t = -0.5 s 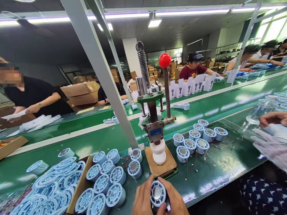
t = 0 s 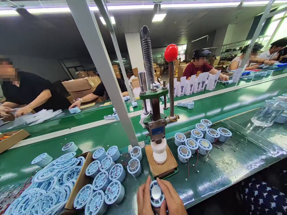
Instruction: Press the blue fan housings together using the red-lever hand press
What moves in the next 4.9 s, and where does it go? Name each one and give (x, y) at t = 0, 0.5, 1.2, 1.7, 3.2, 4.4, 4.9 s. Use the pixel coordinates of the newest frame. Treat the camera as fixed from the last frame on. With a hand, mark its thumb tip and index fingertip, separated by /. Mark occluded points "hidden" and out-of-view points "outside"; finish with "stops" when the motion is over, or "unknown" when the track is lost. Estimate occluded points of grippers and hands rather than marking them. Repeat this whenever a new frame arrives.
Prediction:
red-knob press lever: (171, 81) (167, 83) (188, 92) (191, 95) (171, 84) stops
blue fan housing with motor: (157, 194) (153, 188) (159, 157) (220, 161) stops
blue fan housing with motor: (134, 167) (134, 167) (134, 167) (135, 173) (143, 173) (146, 197) (156, 197)
blue plastic ring cover: hidden hidden hidden hidden hidden (67, 172) (124, 206)
left hand: (157, 198)/(149, 178) (156, 190)/(149, 172) (158, 164)/(154, 149) (125, 183)/(137, 165) unknown
right hand: (164, 200)/(157, 180) (212, 32)/(184, 39) (190, 50)/(173, 60) (201, 89)/(195, 70) (197, 171)/(195, 157) (148, 199)/(140, 204) (162, 204)/(150, 193)

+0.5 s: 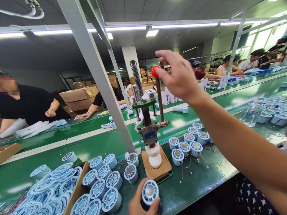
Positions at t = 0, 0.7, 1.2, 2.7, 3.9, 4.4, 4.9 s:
red-knob press lever: (159, 93) (175, 100) (176, 104) (159, 95) stops
blue fan housing with motor: (150, 193) (155, 162) (210, 161) stops
blue fan housing with motor: (130, 173) (130, 173) (132, 179) (139, 178) (143, 201) (153, 201) (167, 195)
blue plastic ring cover: hidden hidden hidden hidden (66, 181) (121, 211) hidden
left hand: (152, 193)/(145, 177) (154, 167)/(150, 154) (123, 189)/(134, 170) unknown
right hand: (179, 63)/(166, 62) (168, 73)/(157, 79) (176, 101)/(169, 88) (190, 172)/(187, 158) (145, 204)/(137, 209) (159, 209)/(147, 198) (170, 203)/(162, 191)

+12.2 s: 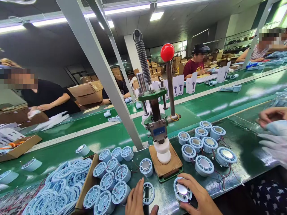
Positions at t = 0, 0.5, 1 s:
blue fan housing with motor: (182, 190) (159, 198) (159, 192)
blue plastic ring cover: hidden (159, 196) (159, 189)
right hand: (185, 198)/(179, 183) (163, 206)/(159, 180) (176, 146)/(165, 130)

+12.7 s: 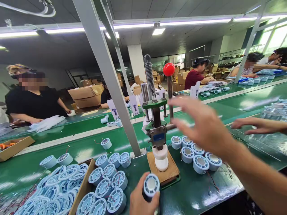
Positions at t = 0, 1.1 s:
blue fan housing with motor: (151, 186) (161, 166)
left hand: (155, 192)/(150, 174) (115, 157)/(111, 146)

